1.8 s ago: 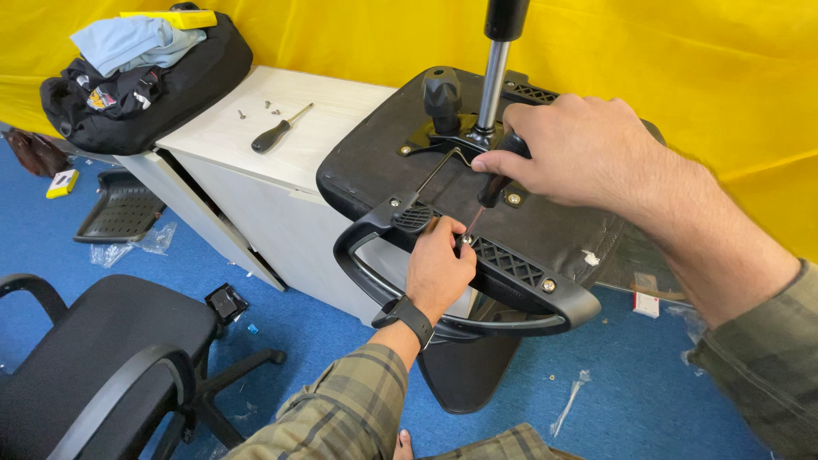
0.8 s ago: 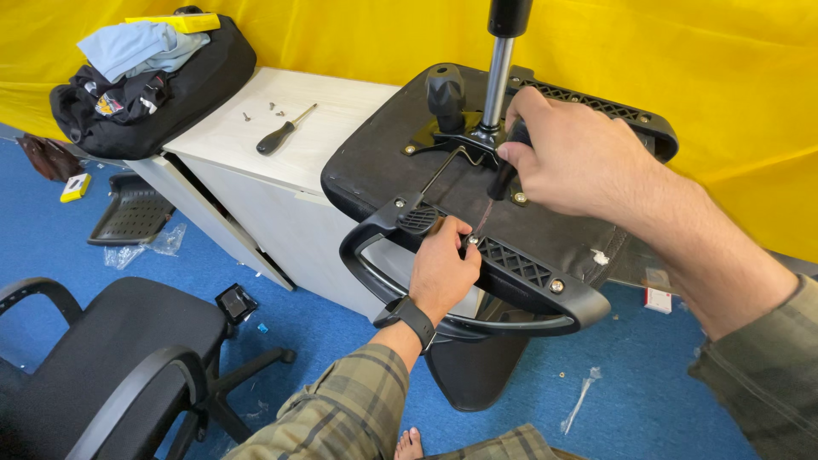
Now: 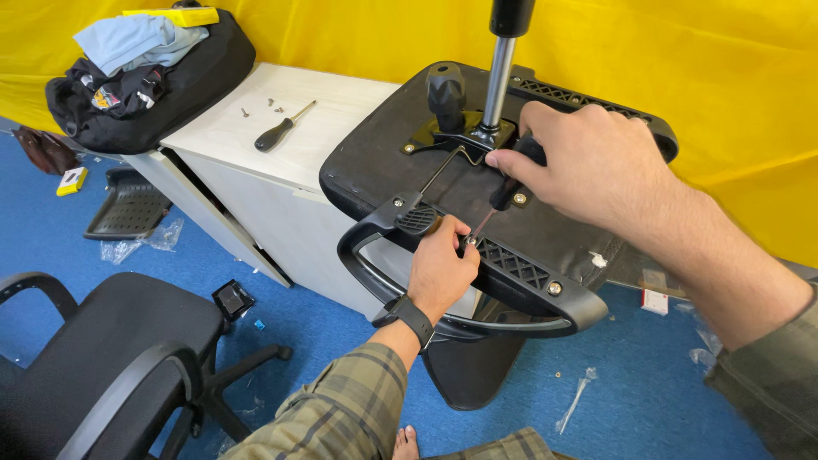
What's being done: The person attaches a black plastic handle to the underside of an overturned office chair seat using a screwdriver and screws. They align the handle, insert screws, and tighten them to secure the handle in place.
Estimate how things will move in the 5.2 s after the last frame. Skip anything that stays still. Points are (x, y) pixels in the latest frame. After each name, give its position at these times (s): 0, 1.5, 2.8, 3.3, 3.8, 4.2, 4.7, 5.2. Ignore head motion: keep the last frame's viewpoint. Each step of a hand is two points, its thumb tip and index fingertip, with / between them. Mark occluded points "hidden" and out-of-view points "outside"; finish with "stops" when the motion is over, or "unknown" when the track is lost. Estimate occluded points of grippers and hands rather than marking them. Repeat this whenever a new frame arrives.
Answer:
black-handled screwdriver: (506, 190) (488, 188) (498, 181) (488, 182) (489, 184) (493, 183) (496, 181) (515, 168)
left hand: (475, 246)/(464, 235) (473, 248)/(465, 237) (473, 245)/(463, 235) (474, 243)/(462, 234) (478, 242)/(463, 233) (479, 244)/(464, 232) (480, 243)/(467, 232) (454, 243)/(435, 238)
right hand: (498, 161)/(539, 144) (467, 150)/(525, 150) (487, 142)/(542, 133) (488, 153)/(519, 122) (492, 151)/(505, 116) (477, 143)/(534, 132) (501, 148)/(514, 111) (526, 145)/(535, 110)

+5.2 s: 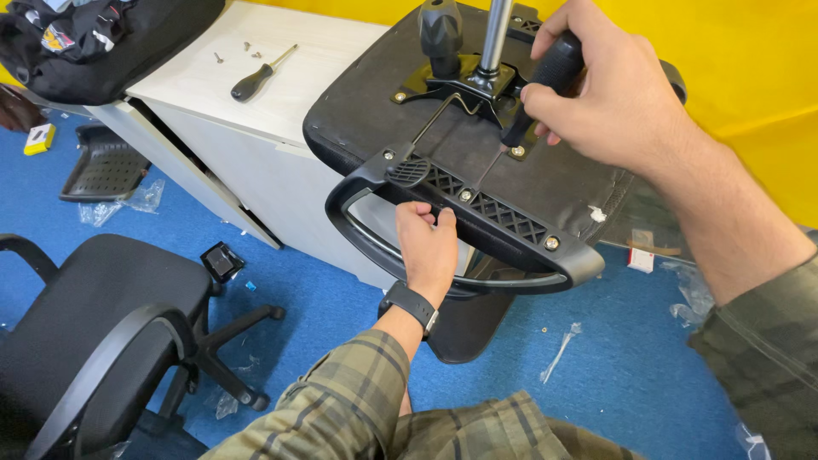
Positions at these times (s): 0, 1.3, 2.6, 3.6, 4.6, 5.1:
black-handled screwdriver: (520, 125) (514, 143) (510, 149) (504, 136) (499, 141) (502, 146)
left hand: (449, 209)/(429, 204) (454, 189)/(448, 217) (454, 193)/(444, 221) stops
right hand: (534, 98)/(545, 56) (514, 106)/(551, 82) (513, 99)/(562, 105) (507, 116)/(503, 62) (510, 134)/(510, 93) (499, 122)/(553, 92)

